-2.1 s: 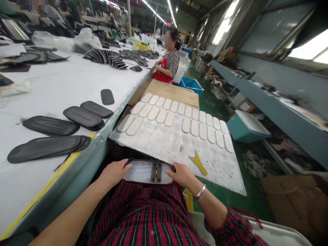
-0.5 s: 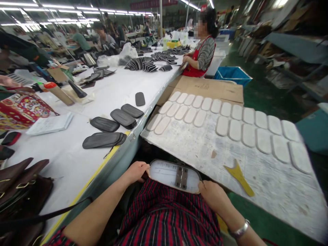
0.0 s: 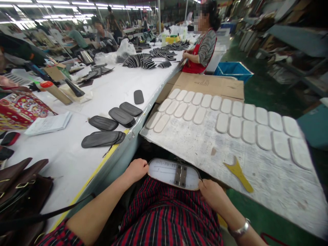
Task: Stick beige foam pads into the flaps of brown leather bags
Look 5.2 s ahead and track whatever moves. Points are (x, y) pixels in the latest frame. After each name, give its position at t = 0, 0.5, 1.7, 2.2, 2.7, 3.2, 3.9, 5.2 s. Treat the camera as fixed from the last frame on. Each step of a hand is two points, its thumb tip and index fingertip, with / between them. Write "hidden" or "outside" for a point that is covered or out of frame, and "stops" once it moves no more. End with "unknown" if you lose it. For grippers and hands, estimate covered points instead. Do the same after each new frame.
left hand: (148, 167)/(146, 172) (150, 172)/(149, 173) (154, 173)/(150, 159) (148, 167)/(148, 170) (147, 168)/(148, 173) (147, 165)/(149, 168) (149, 166)/(149, 169) (198, 180)/(199, 181)
right hand: (202, 188)/(200, 189) (197, 174)/(198, 177) (195, 187)/(195, 198) (199, 181)/(202, 191) (200, 180)/(201, 191) (200, 182)/(200, 191) (201, 182)/(201, 186) (203, 185)/(199, 188)

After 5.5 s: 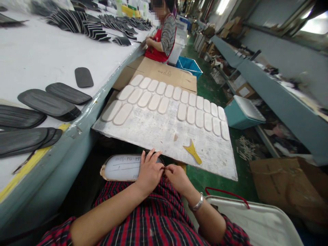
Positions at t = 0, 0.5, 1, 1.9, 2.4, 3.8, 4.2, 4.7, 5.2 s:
left hand: (163, 168)/(164, 169) (162, 172)/(164, 173) (163, 168)/(163, 169) (162, 171)/(161, 176) (161, 179)/(164, 180) (131, 175)/(131, 174) (103, 172)/(102, 179) (103, 169)/(99, 178) (103, 170)/(106, 176)

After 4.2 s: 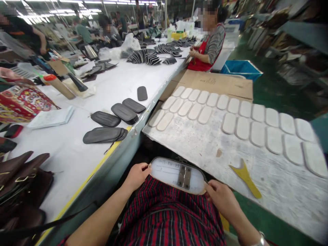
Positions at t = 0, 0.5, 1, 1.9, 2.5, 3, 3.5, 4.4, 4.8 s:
oval bag piece on a translucent hinged form: (178, 176) (180, 177) (178, 177) (174, 174) stops
beige oval foam pad: (157, 118) (157, 118) (157, 118) (157, 118) (157, 118) (157, 118) (169, 117) (182, 126) (159, 127)
beige oval foam pad: (165, 122) (165, 122) (165, 122) (165, 122) (165, 122) (166, 119) (173, 114) (202, 124) (208, 139)
left hand: (151, 168)/(150, 174) (151, 166)/(148, 172) (152, 167)/(153, 173) (150, 138)/(151, 139) (161, 132)/(162, 129) (161, 127)/(161, 126) (163, 122)/(164, 122) (171, 110)/(178, 117) (162, 118)/(161, 116)

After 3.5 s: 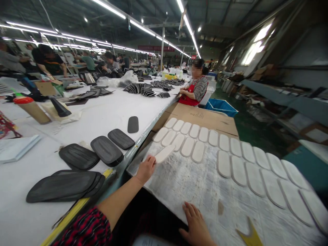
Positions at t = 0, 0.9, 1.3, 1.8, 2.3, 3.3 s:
beige oval foam pad: (160, 154) (176, 175) (148, 171) (147, 180) (140, 195) (171, 221)
beige oval foam pad: (166, 154) (203, 186) (208, 196) (203, 202) (211, 213) outside
left hand: (153, 166)/(155, 165) (164, 163)/(172, 168) (152, 167)/(151, 163) (148, 176)/(145, 173) (140, 196)/(138, 189) (169, 223)/(166, 216)
right hand: (184, 227)/(184, 206) (208, 187)/(203, 186) (210, 194)/(208, 189) (208, 202)/(202, 191) unknown

